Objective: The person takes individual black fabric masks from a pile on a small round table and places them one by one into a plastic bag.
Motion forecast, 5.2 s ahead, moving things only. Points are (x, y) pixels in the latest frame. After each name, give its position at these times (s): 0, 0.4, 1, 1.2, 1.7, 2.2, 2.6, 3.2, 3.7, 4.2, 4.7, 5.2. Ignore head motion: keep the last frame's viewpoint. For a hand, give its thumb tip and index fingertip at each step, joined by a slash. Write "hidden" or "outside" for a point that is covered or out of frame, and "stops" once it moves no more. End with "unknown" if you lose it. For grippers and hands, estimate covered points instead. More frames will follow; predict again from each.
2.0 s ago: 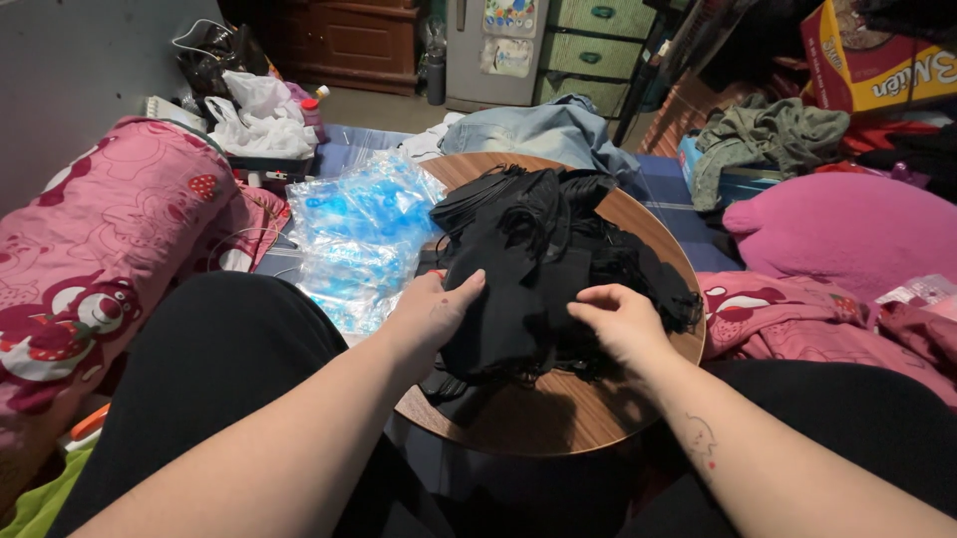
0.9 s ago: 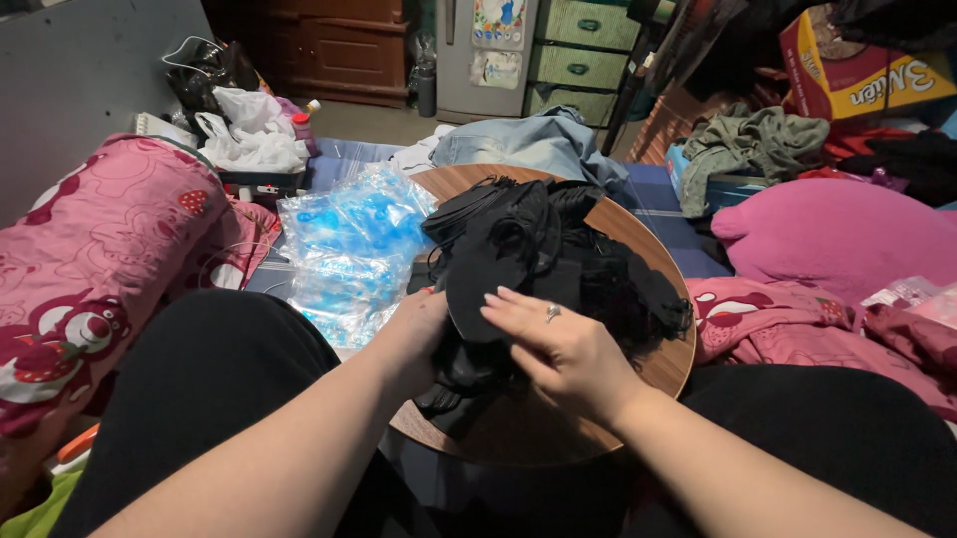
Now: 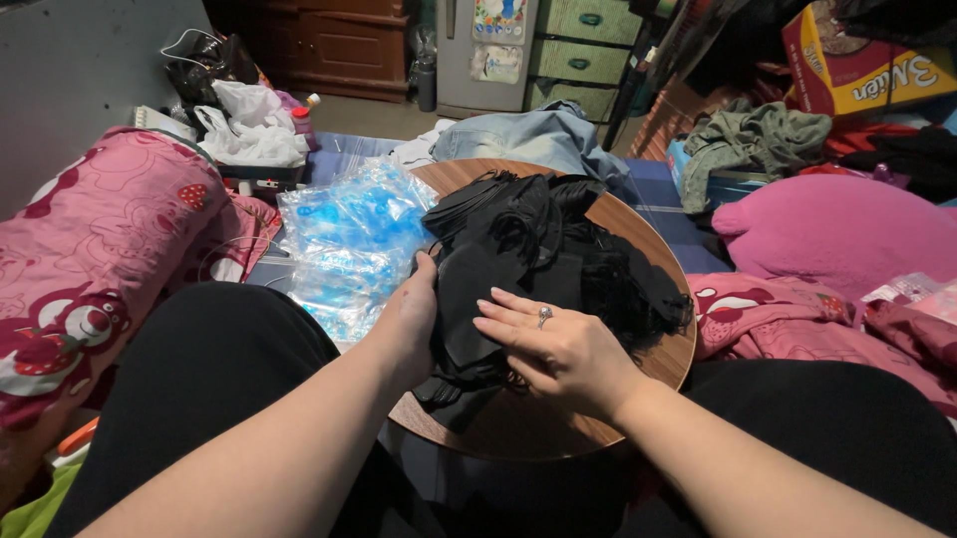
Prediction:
stack of black fabric masks: (476, 309) (475, 310) (492, 325) (502, 332) (491, 320) (490, 329) (492, 330) (495, 330) (477, 309) (478, 308) (475, 327) (494, 337)
left hand: (432, 238)/(468, 282) (434, 245)/(467, 288) (513, 280)/(494, 297) (529, 289)/(511, 308) (475, 275)/(465, 290) (488, 284)/(471, 302) (493, 286)/(470, 306) (502, 286)/(479, 305) (481, 261)/(474, 291) (463, 233)/(488, 287) (487, 255)/(492, 304) (531, 295)/(513, 313)
right hand: (506, 347)/(474, 324) (507, 349)/(475, 326) (517, 310)/(502, 288) (520, 305)/(520, 293) (566, 284)/(573, 285) (573, 294)/(586, 286) (558, 303)/(570, 292) (572, 276)/(584, 272) (512, 345)/(504, 341) (509, 349)/(506, 346) (503, 361)/(502, 357) (524, 309)/(518, 281)

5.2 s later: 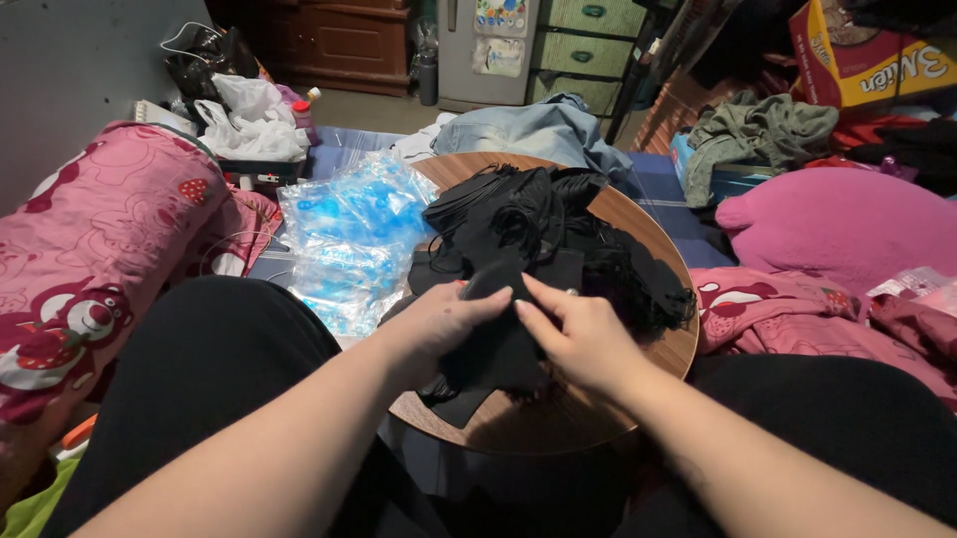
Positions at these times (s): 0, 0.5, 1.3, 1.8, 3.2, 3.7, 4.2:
stack of black fabric masks: (493, 332) (505, 338) (507, 323) (524, 327) (517, 318) (496, 328) (505, 332)
clear plastic bag: hidden hidden (328, 311) (341, 308) (360, 284) (401, 334) (429, 345)
left hand: (530, 289)/(513, 308) (533, 301)/(509, 304) (441, 295)/(432, 314) (387, 339)/(373, 346) (391, 231)/(389, 235) (481, 314)/(477, 312) (454, 291)/(445, 287)
right hand: (523, 304)/(518, 275) (519, 322)/(520, 333) (529, 305)/(532, 310) (540, 313)/(545, 317) (535, 307)/(538, 310) (521, 295)/(510, 290) (525, 306)/(532, 320)

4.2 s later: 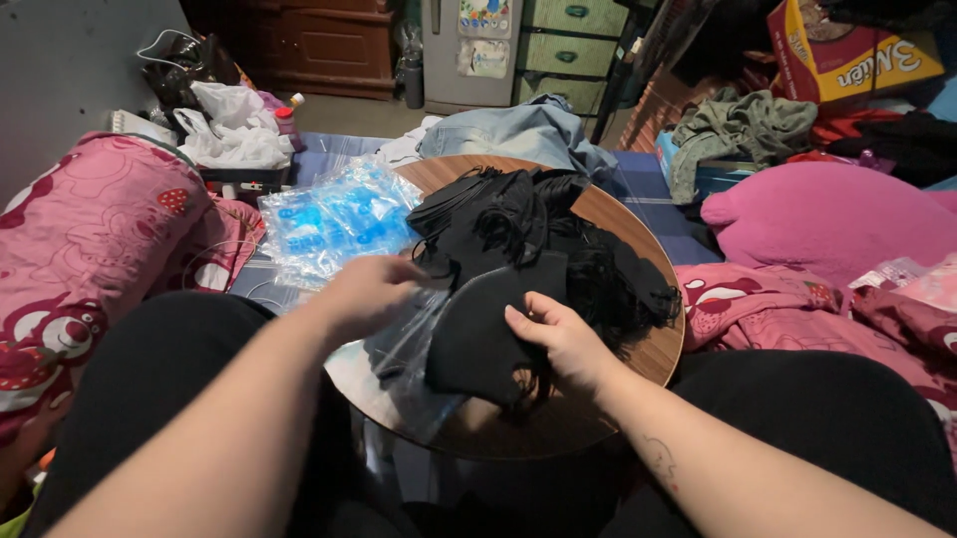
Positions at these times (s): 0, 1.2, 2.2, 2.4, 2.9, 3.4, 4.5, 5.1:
stack of black fabric masks: (486, 335) (536, 284) (585, 242) (586, 241) (569, 258) (519, 289) (493, 377) (513, 351)
clear plastic bag: (407, 351) (434, 320) (488, 287) (500, 285) (484, 279) (432, 214) (488, 287) (489, 294)
clear plastic bag: hidden (449, 350) (424, 336) (401, 349) stops
left hand: (432, 295)/(425, 292) (370, 343)/(374, 355) (433, 326)/(402, 332) (472, 281)/(463, 323) (434, 263)/(450, 273) (404, 218)/(411, 232) (467, 286)/(470, 288) (480, 291)/(489, 287)
right hand: (506, 308)/(513, 322) (575, 268)/(573, 283) (620, 219)/(605, 221) (622, 220)/(608, 222) (601, 230)/(588, 234) (548, 262)/(543, 260) (494, 350)/(476, 289) (512, 313)/(489, 306)

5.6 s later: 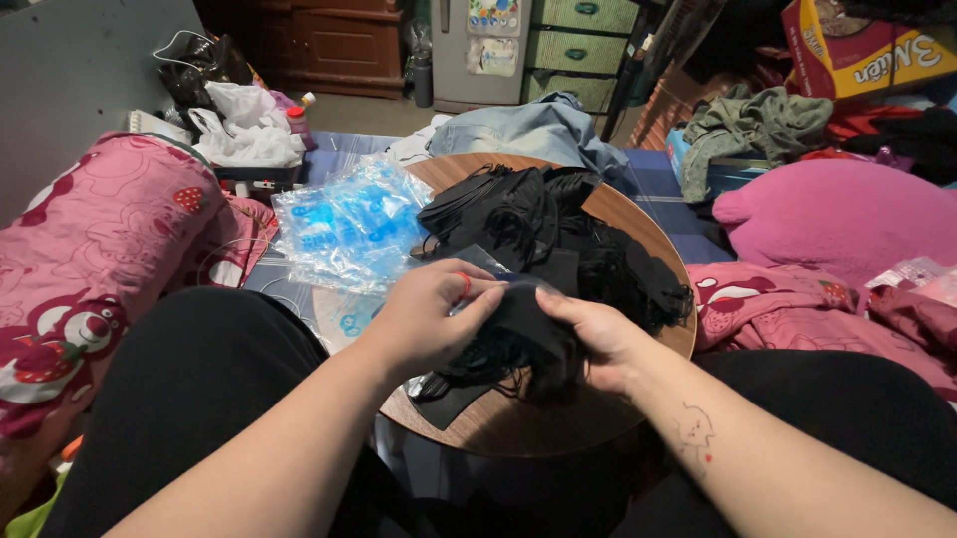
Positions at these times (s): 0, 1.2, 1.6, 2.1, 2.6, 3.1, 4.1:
stack of black fabric masks: (520, 338) (501, 310) (553, 332) (520, 323) (516, 320) (505, 297) (502, 269)
clear plastic bag: (486, 284) (516, 300) (563, 320) (528, 319) (520, 315) (512, 291) (511, 269)
left hand: (496, 293)/(504, 291) (602, 352)/(575, 362) (566, 295)/(555, 298) (478, 296)/(474, 311) (508, 305)/(493, 312) (484, 270)/(475, 277) (471, 245)/(472, 257)
right hand: (533, 295)/(523, 297) (545, 291)/(536, 301) (545, 287)/(536, 289) (523, 303)/(530, 297) (517, 309)/(528, 301) (554, 273)/(539, 278) (555, 292)/(541, 253)

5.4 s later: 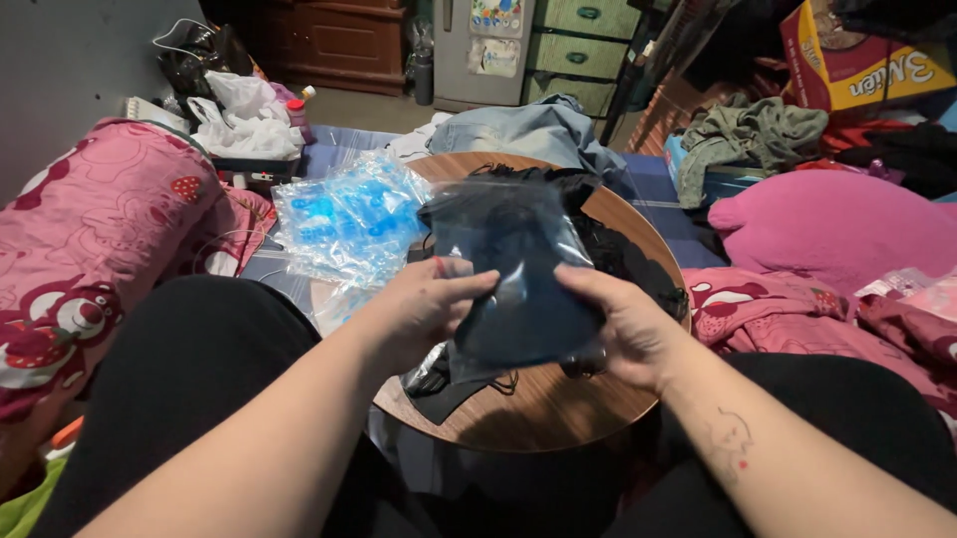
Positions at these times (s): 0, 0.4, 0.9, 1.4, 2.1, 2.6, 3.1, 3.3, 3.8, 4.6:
stack of black fabric masks: (519, 291) (527, 273) hidden hidden hidden hidden hidden hidden hidden hidden
small bunch of black fabric masks: hidden hidden hidden hidden hidden hidden hidden hidden (549, 293) (581, 273)
left hand: (507, 276)/(491, 285) (501, 255)/(487, 258) (480, 267)/(480, 278) (491, 305)/(484, 314) (475, 323)/(463, 333) (470, 334)/(456, 345) (458, 354)/(448, 360) (444, 356)/(433, 361) (470, 353)/(452, 365) (492, 309)/(483, 341)
right hand: (554, 274)/(552, 274) (592, 270)/(581, 269) outside/(918, 285) unknown

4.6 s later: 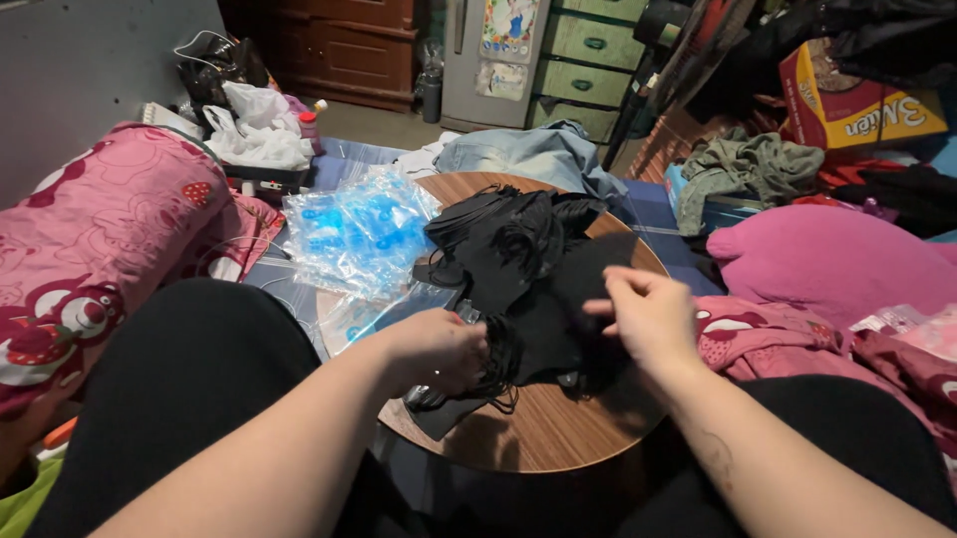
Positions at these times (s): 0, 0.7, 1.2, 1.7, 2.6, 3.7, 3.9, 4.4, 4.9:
small bunch of black fabric masks: (580, 299) (474, 313) (465, 321) (469, 327) (471, 323) (516, 345) stops
left hand: (492, 330)/(481, 362) (472, 267)/(479, 284) (463, 276)/(450, 298) (467, 279)/(454, 302) (453, 279)/(440, 300) (510, 256)/(510, 306) (536, 302)/(519, 312) (542, 310)/(526, 321) (539, 311)/(528, 324)
right hand: (600, 281)/(601, 276) (530, 340)/(515, 346) (563, 337)/(565, 309) (560, 360)/(557, 315) (557, 351)/(542, 341) (519, 312)/(528, 308) (519, 315)/(529, 314) (517, 314)/(527, 317) (510, 319)/(523, 317)

